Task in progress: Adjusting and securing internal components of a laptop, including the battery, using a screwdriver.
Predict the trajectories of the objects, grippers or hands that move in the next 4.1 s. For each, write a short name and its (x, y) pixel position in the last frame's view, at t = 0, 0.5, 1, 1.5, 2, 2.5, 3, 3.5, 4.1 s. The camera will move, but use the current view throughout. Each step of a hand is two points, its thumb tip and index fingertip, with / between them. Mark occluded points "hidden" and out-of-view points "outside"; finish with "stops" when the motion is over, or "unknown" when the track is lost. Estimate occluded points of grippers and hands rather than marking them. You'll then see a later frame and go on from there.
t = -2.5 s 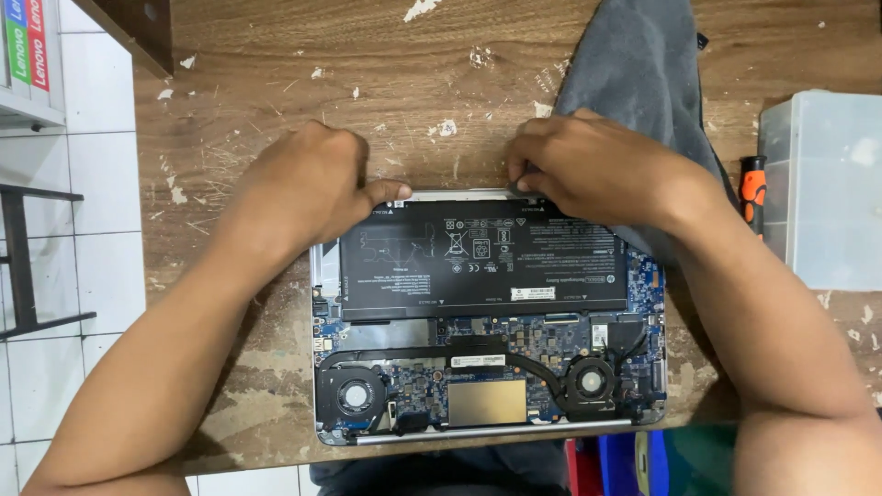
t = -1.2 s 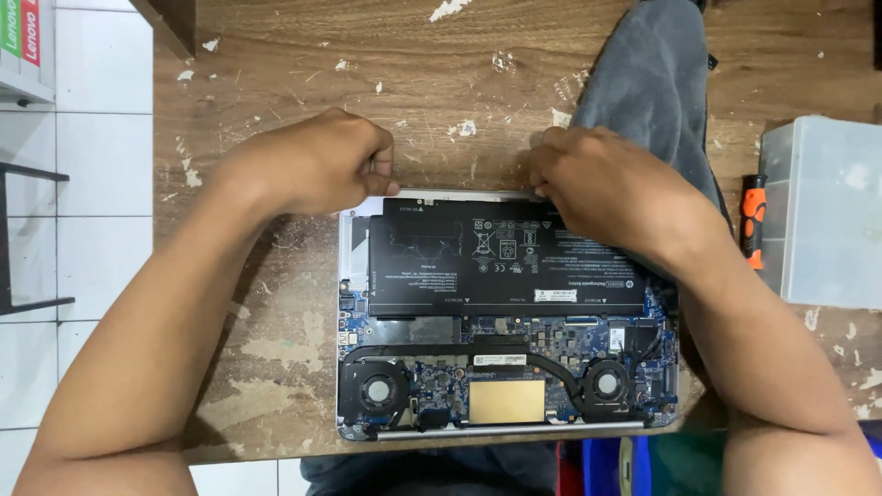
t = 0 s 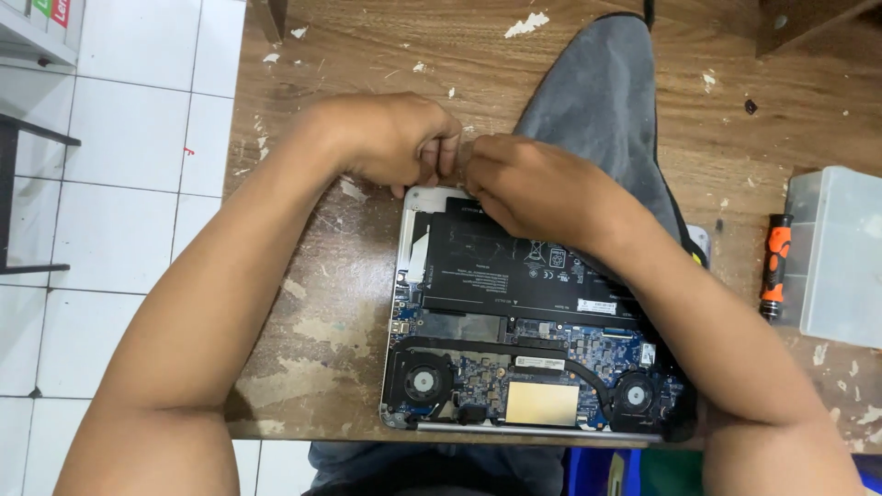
grey microfiber cloth: (599, 117) (551, 128) (552, 124) (594, 103) (620, 106) (692, 126) (717, 156) (744, 171) (767, 164)
silver laptop with exposed internals: (546, 320) (546, 320) (546, 320) (546, 320) (546, 320) (546, 320) (546, 320) (563, 341) (555, 300)
left hand: (400, 165)/(440, 185) (415, 154)/(433, 160) (415, 139)/(452, 137) (459, 153)/(456, 153) (467, 158)/(448, 156) (479, 159)/(452, 153) (552, 278)/(571, 216) (589, 345)/(622, 274) (569, 307)/(602, 229)
right hand: (475, 187)/(484, 191) (428, 178)/(433, 181) (421, 188)/(415, 180) (492, 189)/(491, 192) (528, 202)/(521, 204) (603, 215)/(601, 214) (612, 216)/(614, 216) (633, 231)/(635, 226) (685, 227)/(683, 235)

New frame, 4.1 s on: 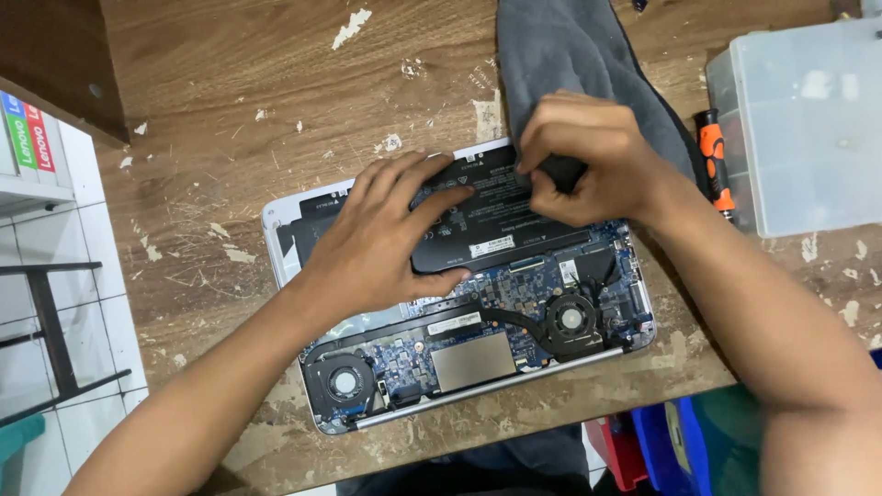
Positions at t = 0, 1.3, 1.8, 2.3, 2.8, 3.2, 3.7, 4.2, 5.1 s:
grey microfiber cloth: (576, 66) (564, 100) (593, 100) (639, 95) (626, 97) (614, 95) (631, 92) (649, 90) (657, 92)
left hand: (466, 279)/(467, 192) (446, 246)/(446, 185) (447, 243)/(449, 185) (452, 243)/(452, 182) (459, 244)/(449, 164) (459, 246)/(456, 173) (462, 243)/(460, 164) stops
right hand: (533, 161)/(530, 171) (500, 250)/(494, 245) (575, 247)/(570, 250) (532, 182)/(530, 171) (492, 153)/(501, 147) (483, 166)/(487, 159) (486, 146)/(491, 142) (524, 142)/(520, 140) (526, 134)/(526, 133)

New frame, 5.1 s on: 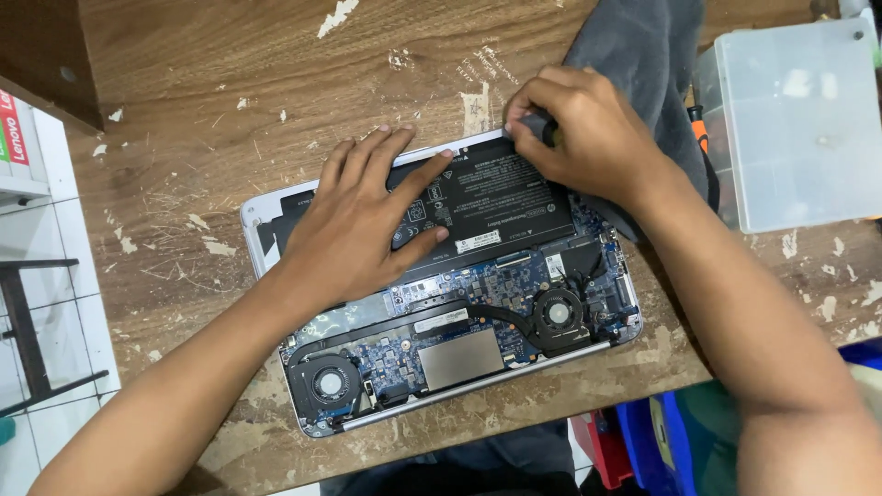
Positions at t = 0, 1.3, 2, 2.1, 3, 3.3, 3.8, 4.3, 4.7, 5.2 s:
grey microfiber cloth: (645, 85) (565, 96) (517, 122) (518, 121) (507, 132) (523, 115) (529, 109) (516, 138) (554, 126) (521, 131)
left hand: (448, 234)/(446, 155) (437, 231)/(443, 161) (422, 228)/(441, 161) (422, 227)/(443, 162) (422, 227)/(439, 170) (423, 226)/(444, 159) (426, 230)/(444, 161) (419, 232)/(433, 172) (423, 230)/(443, 160) (419, 230)/(439, 165)
right hand: (515, 127)/(515, 126) (465, 202)/(466, 189) (438, 251)/(439, 244) (441, 242)/(439, 235) (454, 275)/(454, 275) (481, 255)/(479, 248) (471, 243)/(475, 242) (447, 267)/(451, 269) (446, 221)/(448, 214) (444, 252)/(443, 246)

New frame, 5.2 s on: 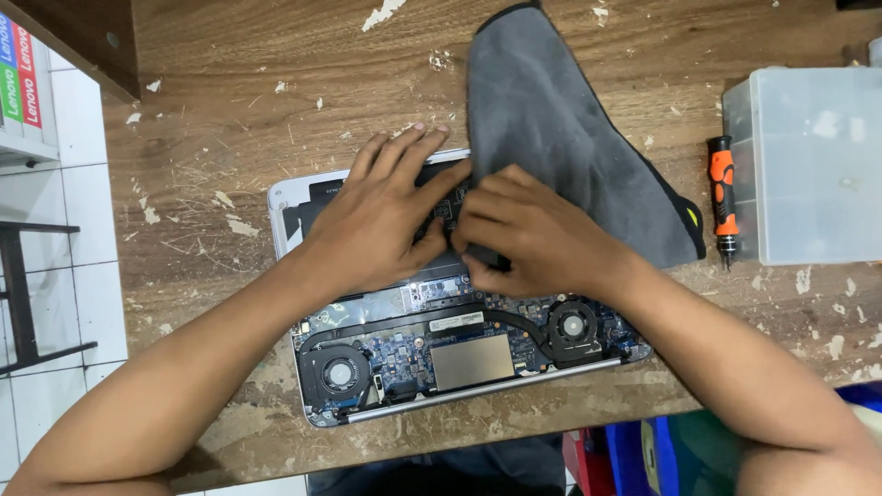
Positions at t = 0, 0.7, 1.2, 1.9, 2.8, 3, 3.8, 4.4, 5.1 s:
grey microfiber cloth: (554, 141) (567, 141) (580, 129) (543, 139) (554, 130) (564, 116) (551, 129) (544, 134) (558, 125)
right hand: (463, 253)/(464, 246) (462, 243)/(464, 233) (470, 230)/(469, 216) (485, 277)/(483, 277) (493, 277)/(493, 273) (495, 262)/(495, 239) (477, 261)/(473, 247) (475, 276)/(469, 269) (482, 262)/(477, 249)

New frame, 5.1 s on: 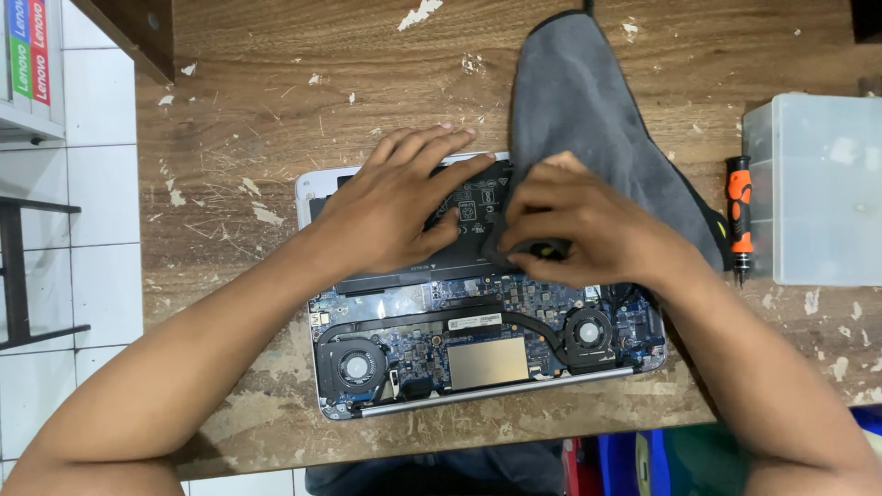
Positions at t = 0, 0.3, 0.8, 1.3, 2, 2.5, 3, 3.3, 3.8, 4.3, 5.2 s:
grey microfiber cloth: (593, 135) (596, 133) (584, 140) (571, 148) (575, 140) (617, 127) (621, 124) (620, 126) (630, 126) (595, 132) (600, 119)
left hand: (460, 218)/(487, 159) (458, 219)/(487, 160) (458, 216)/(487, 159) (458, 221)/(482, 165) (460, 219)/(487, 162) (461, 218)/(487, 159) (460, 217)/(487, 158) (461, 217)/(488, 159) (460, 219)/(487, 159) (460, 219)/(488, 160) (446, 205)/(475, 166)
right hand: (507, 264)/(503, 251) (506, 256)/(501, 240) (495, 264)/(492, 251) (483, 280)/(479, 270) (491, 272)/(488, 259) (506, 214)/(508, 195) (506, 213)/(507, 198) (506, 219)/(505, 204) (507, 205)/(508, 186) (499, 255)/(496, 239) (490, 215)/(490, 203)

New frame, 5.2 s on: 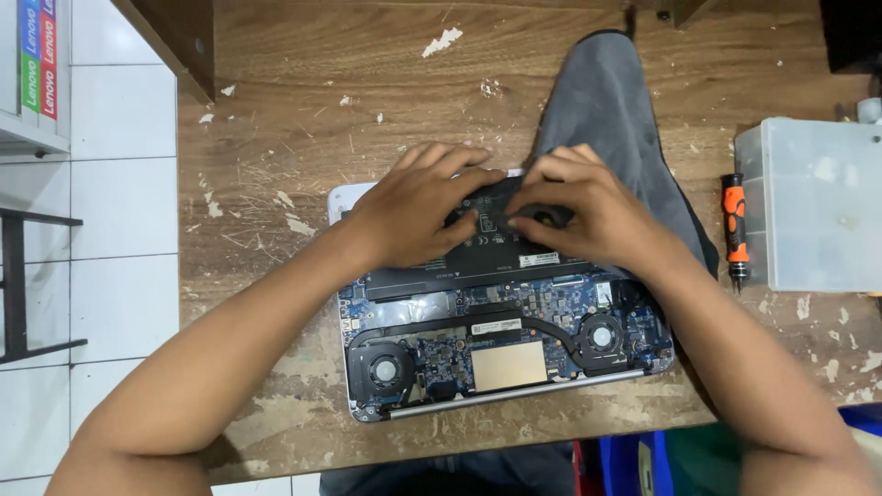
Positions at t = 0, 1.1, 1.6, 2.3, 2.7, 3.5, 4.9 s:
grey microfiber cloth: (613, 141) (490, 145) (456, 159) (462, 162) (467, 162) (488, 172) (483, 176)
left hand: (470, 218)/(496, 182) (415, 102)/(443, 127) (399, 89)/(427, 120) (420, 109)/(428, 127) (434, 123)/(432, 138) (441, 154)/(432, 164) (355, 273)/(345, 263)
right hand: (511, 226)/(512, 215) (369, 234)/(366, 221) (350, 265)/(346, 259) (394, 293)/(394, 288) (395, 295)/(397, 291) (395, 294)/(397, 287) (404, 285)/(409, 287)

